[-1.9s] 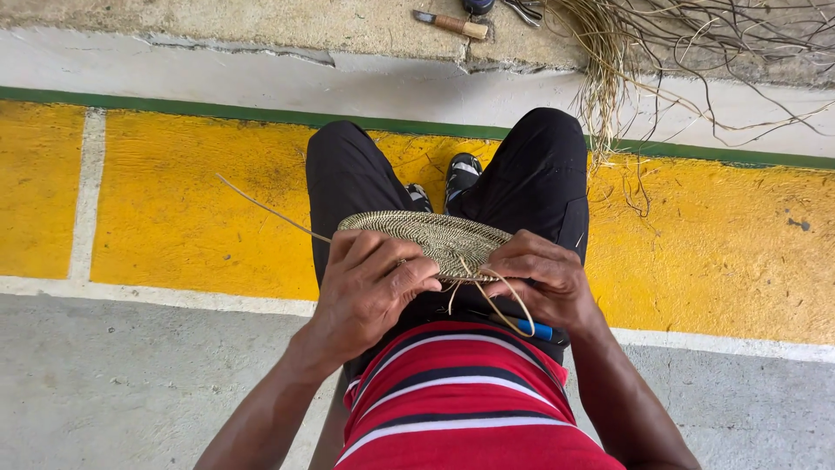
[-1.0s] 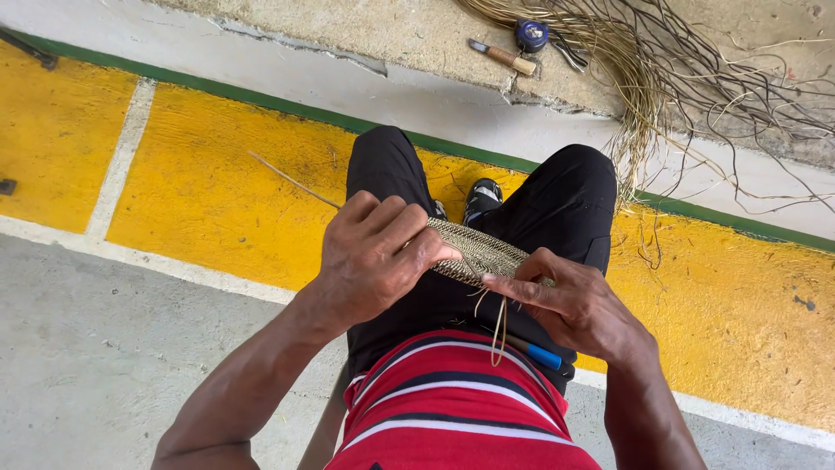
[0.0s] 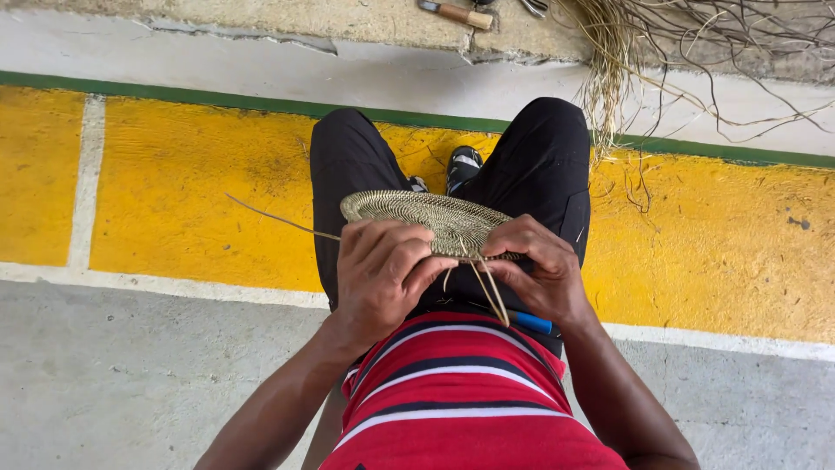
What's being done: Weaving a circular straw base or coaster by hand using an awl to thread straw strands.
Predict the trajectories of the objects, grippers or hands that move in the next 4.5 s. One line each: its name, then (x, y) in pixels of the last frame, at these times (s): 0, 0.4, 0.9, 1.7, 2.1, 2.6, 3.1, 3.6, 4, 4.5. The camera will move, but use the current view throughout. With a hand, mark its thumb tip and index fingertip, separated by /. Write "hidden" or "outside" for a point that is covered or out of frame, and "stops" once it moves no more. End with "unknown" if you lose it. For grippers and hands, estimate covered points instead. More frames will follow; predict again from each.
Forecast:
round woven straw base: (437, 223) (440, 223) (435, 217) (444, 214) (459, 219) (461, 205) (460, 200) (463, 196) (459, 194) (454, 195)
thin straw weaving strand: (496, 298) (509, 280) (510, 276) (511, 250) (548, 188) (540, 182) (521, 153) (521, 109) (504, 122) (539, 110)
left hand: (453, 267)/(428, 254) (458, 248)/(435, 236) (457, 242)/(455, 231) (479, 227)/(450, 217) (476, 203)/(475, 184) (475, 175)/(476, 169) (480, 149)/(482, 152) (475, 145)/(482, 144) (471, 146)/(492, 137) (472, 143)/(492, 136)
right hand: (484, 272)/(488, 254) (498, 256)/(496, 243) (486, 254)/(493, 238) (485, 230)/(497, 226) (509, 207)/(508, 200) (506, 153)/(500, 152) (519, 114)/(512, 117) (625, 4)/(608, 10) (519, 152)/(538, 136) (501, 151)/(508, 145)

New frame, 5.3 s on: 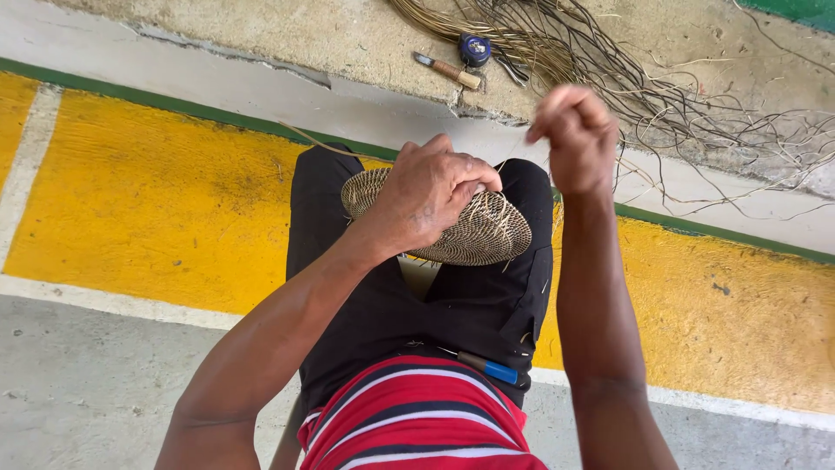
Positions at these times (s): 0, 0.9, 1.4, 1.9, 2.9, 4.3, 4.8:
round woven straw base: (457, 227) (447, 223) (447, 229) (444, 229) (446, 244) (459, 224) (449, 213)
thin straw weaving strand: (506, 162) (506, 128) (491, 164) (527, 168) (487, 263) (477, 139) (493, 128)
left hand: (481, 187)/(494, 193) (471, 183)/(483, 174) (475, 197)/(474, 181) (476, 203)/(481, 185) (449, 234)/(474, 217) (478, 188)/(490, 184) (468, 174)/(472, 163)
right hand: (531, 131)/(526, 136) (560, 39)/(539, 42) (508, 188)/(519, 173) (482, 207)/(490, 198) (484, 241)/(483, 225) (492, 52)/(500, 89) (486, 214)/(482, 198)

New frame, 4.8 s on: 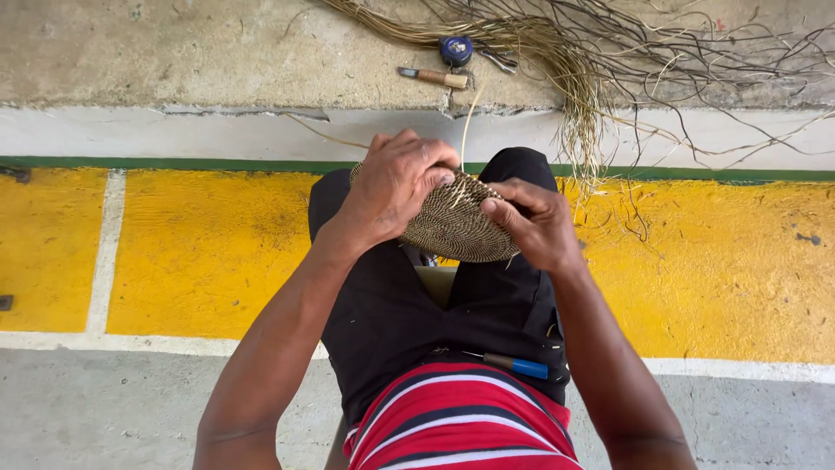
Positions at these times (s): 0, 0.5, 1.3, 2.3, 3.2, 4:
round woven straw base: (444, 217) (444, 222) (447, 179) (470, 208) stops
thin straw weaving strand: (466, 128) (478, 149) (493, 286) (524, 279) (525, 284) (523, 287)
left hand: (451, 176)/(452, 165) (450, 197)/(449, 187) (428, 218)/(421, 196) (463, 254)/(460, 236) (464, 260)/(462, 242) (460, 261)/(459, 242)
right hand: (484, 210)/(478, 196) (476, 232)/(472, 211) (464, 226)/(452, 204) (504, 182)/(496, 172) (531, 148)/(523, 141) (595, 101)/(572, 106)

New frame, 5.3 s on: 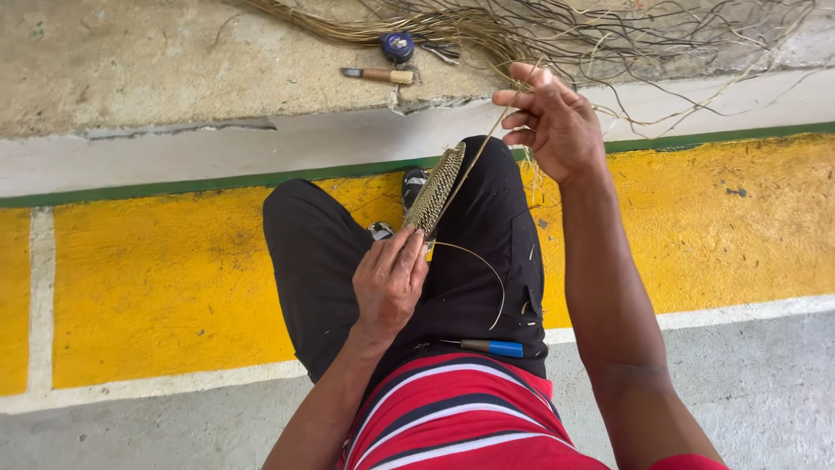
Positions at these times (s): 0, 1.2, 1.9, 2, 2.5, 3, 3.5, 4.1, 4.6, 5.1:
round woven straw base: (432, 196) (403, 244) (410, 238) (414, 238) (413, 237) (404, 234) (402, 232) (402, 232) (409, 230) (411, 221)
thin straw weaving strand: (488, 265) (423, 201) (411, 185) (413, 182) (419, 186) (449, 195) (456, 182) (455, 181) (449, 214) (417, 146)
left hand: (422, 247)/(418, 229) (404, 246)/(399, 224) (404, 231)/(409, 218) (407, 231)/(414, 221) (413, 228)/(413, 217) (402, 212)/(422, 189) (409, 207)/(424, 191) (407, 205)/(425, 188) (408, 206)/(432, 194) (411, 200)/(427, 186)
right hand: (540, 79)/(515, 75) (439, 255)/(423, 239) (432, 234)/(432, 223) (432, 235)/(433, 225) (438, 194)/(430, 207) (501, 172)/(488, 177) (449, 215)/(454, 211) (443, 213)/(447, 210) (449, 189)/(438, 183) (451, 79)/(444, 87)

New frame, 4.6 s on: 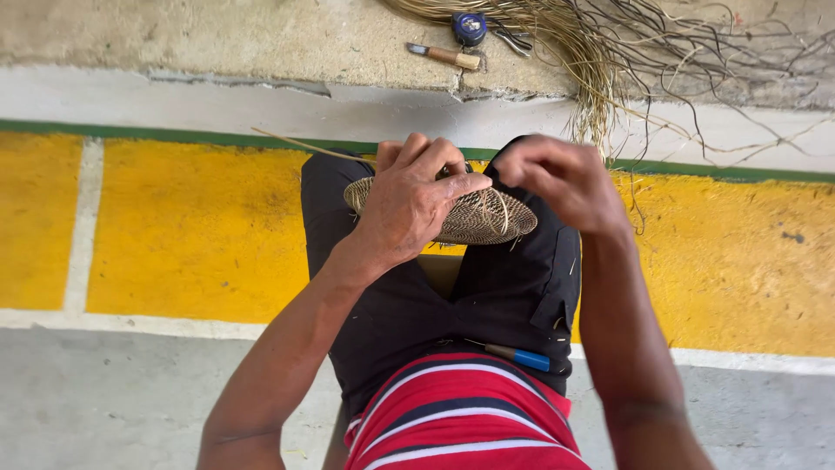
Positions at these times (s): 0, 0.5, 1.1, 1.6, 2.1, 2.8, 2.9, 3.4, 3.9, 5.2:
thin straw weaving strand: (500, 206) (484, 129) (472, 138) (509, 148) (504, 146) (474, 183) (472, 182) (476, 154) (493, 156) (467, 178)
left hand: (460, 191)/(490, 182) (465, 185)/(487, 173) (463, 179)/(470, 169) (454, 178)/(475, 162) (451, 174)/(474, 156) (459, 178)/(484, 165) (459, 178)/(481, 166) (462, 172)/(468, 164) (454, 167)/(467, 158) (457, 173)/(477, 164)
right hand: (505, 180)/(495, 171) (530, 63)/(521, 70) (471, 112)/(487, 137) (550, 130)/(530, 130) (486, 182)/(496, 172) (479, 163)/(467, 156) (478, 158)/(470, 156) (479, 131)/(475, 144) (510, 135)/(498, 136) (475, 158)/(465, 153)

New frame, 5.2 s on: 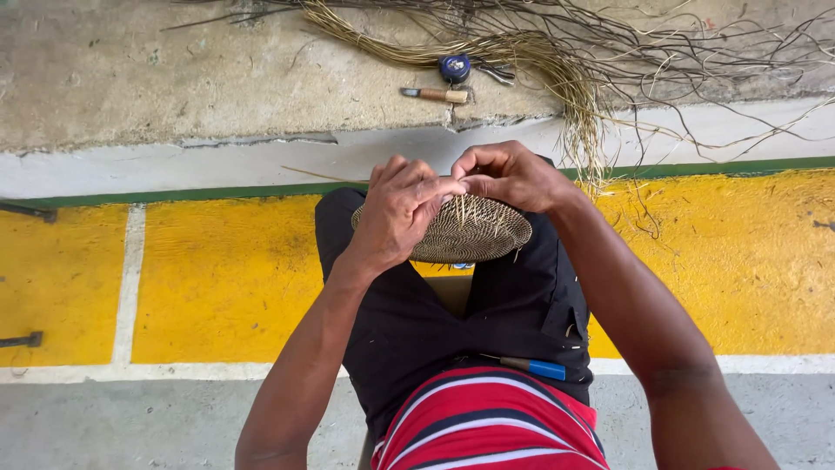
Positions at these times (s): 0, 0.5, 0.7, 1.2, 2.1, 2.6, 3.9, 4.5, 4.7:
thin straw weaving strand: (459, 202) (457, 181) (457, 183) (472, 187) (468, 180) (454, 206) (469, 193) (460, 188) (458, 210)
left hand: (447, 198)/(463, 187) (450, 197)/(448, 189) (445, 200)/(448, 193) (435, 200)/(455, 183) (433, 198)/(455, 181) (440, 206)/(456, 194) (430, 206)/(451, 188) stops
right hand: (463, 184)/(454, 180) (457, 163)/(456, 166) (454, 145)/(470, 154) (490, 214)/(486, 204) (463, 199)/(465, 190) (456, 194)/(446, 190) (476, 214)/(476, 198) (459, 205)/(462, 196) (469, 201)/(466, 192)

